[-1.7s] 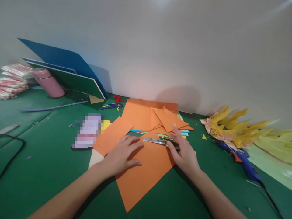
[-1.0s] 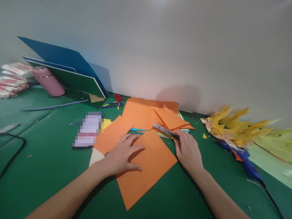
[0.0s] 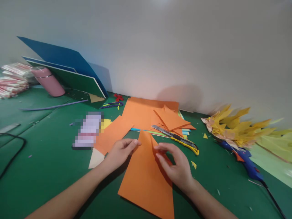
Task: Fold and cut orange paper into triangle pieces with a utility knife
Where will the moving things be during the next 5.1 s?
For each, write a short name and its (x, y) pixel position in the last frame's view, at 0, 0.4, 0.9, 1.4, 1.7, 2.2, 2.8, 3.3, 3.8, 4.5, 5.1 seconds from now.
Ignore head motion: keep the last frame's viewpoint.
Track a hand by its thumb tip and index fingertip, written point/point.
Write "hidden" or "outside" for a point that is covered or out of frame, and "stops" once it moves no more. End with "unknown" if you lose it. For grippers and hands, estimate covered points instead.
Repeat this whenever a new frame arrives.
orange paper sheet: (148, 175) (146, 183) (149, 172) (152, 173) (153, 173) (152, 173) (153, 168) (153, 168) (153, 168) (154, 180) (152, 186)
left hand: (139, 141)/(140, 147) (144, 150)/(139, 158) (143, 149)/(137, 153) (146, 151)/(139, 157) (145, 150)/(141, 155) (144, 150)/(139, 154) (146, 155)/(141, 151) (146, 155)/(143, 153) (146, 154)/(142, 154) (148, 162)/(146, 157) (143, 169)/(155, 160)
right hand: (160, 153)/(158, 147) (147, 176)/(136, 171) (158, 149)/(155, 139) (150, 159)/(151, 160) (150, 158)/(151, 159) (146, 160)/(150, 161) (149, 152)/(148, 150) (149, 151)/(149, 150) (148, 152)/(148, 151) (154, 145)/(154, 149) (153, 144)/(155, 150)

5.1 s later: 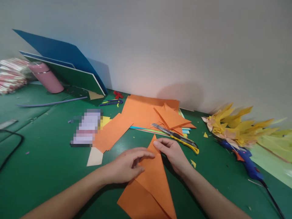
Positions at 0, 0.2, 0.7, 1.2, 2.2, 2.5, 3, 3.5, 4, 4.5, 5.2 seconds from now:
orange paper sheet: (151, 184) (150, 185) (148, 187) (149, 187) (147, 187) (146, 187) (146, 188) (147, 186) (151, 181) (134, 152) (140, 134)
left hand: (142, 168)/(155, 158) (141, 170)/(155, 156) (141, 175)/(159, 158) (141, 178)/(158, 165) (139, 177)/(158, 165) (137, 178)/(159, 161) (137, 179)/(159, 161) (137, 174)/(158, 154) (142, 167)/(151, 140) (128, 137)/(125, 116) (134, 134)/(116, 112)
right hand: (153, 142)/(154, 148) (153, 142)/(154, 148) (153, 144)/(154, 149) (152, 144)/(158, 151) (153, 143)/(151, 147) (158, 138)/(154, 142) (154, 143)/(156, 148) (162, 135)/(158, 140) (152, 145)/(152, 154) (154, 144)/(159, 155) (163, 148)/(151, 136)

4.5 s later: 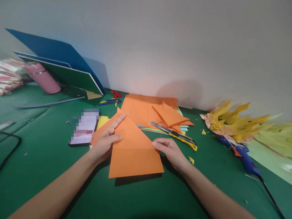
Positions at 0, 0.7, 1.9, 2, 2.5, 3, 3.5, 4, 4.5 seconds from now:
orange paper sheet: (133, 150) (138, 133) (138, 157) (139, 159) (135, 159) (137, 153) (137, 151) (139, 151) (140, 150)
left hand: (126, 136)/(123, 115) (132, 133)/(113, 111) (130, 137)/(134, 137) (130, 138)/(135, 139) (134, 143)/(141, 141) (136, 148)/(141, 150) (135, 152)/(142, 143) (139, 153)/(146, 152) (135, 149)/(146, 151)
right hand: (152, 142)/(157, 153) (161, 146)/(149, 134) (162, 152)/(151, 156) (162, 153)/(152, 158) (153, 155)/(148, 159) (147, 149)/(149, 154) (145, 146)/(153, 152) (145, 145)/(152, 150) (150, 145)/(149, 141)

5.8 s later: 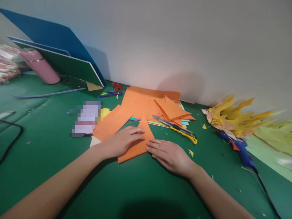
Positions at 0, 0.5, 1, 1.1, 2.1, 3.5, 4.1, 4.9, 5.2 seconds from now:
orange paper sheet: (139, 141) (139, 141) (139, 141) (139, 141) (140, 141) (142, 139) (140, 133) stops
yellow utility knife: (176, 128) (176, 128) (176, 128) (176, 128) (176, 128) (174, 127) (172, 135) (174, 137) (176, 139)
left hand: (134, 139)/(146, 139) (139, 148)/(146, 141) (136, 144)/(145, 145) (136, 144)/(144, 145) (137, 144)/(145, 144) (139, 154)/(148, 144) (137, 147)/(143, 140) (138, 141)/(145, 140) (138, 141)/(144, 140)
right hand: (153, 155)/(145, 150) (153, 154)/(145, 149) (151, 155)/(145, 151) (149, 157)/(144, 151) (131, 170)/(126, 162) (174, 130)/(170, 125) (167, 137)/(157, 133) (171, 138)/(157, 138) (171, 140)/(158, 139)

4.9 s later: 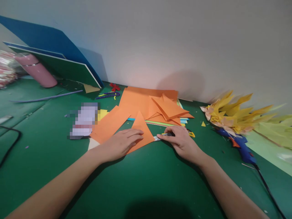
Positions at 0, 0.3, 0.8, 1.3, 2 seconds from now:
yellow utility knife: (172, 136) (174, 138) (171, 142) (169, 143) (166, 145)
left hand: (136, 141)/(143, 140) (136, 142)/(143, 140) (135, 142)/(143, 139) (141, 152)/(144, 140) (140, 149)/(143, 141)
right hand: (169, 137)/(155, 137) (169, 139)/(157, 138) (167, 143)/(154, 141) (166, 144)/(153, 142) (164, 147)/(151, 144)

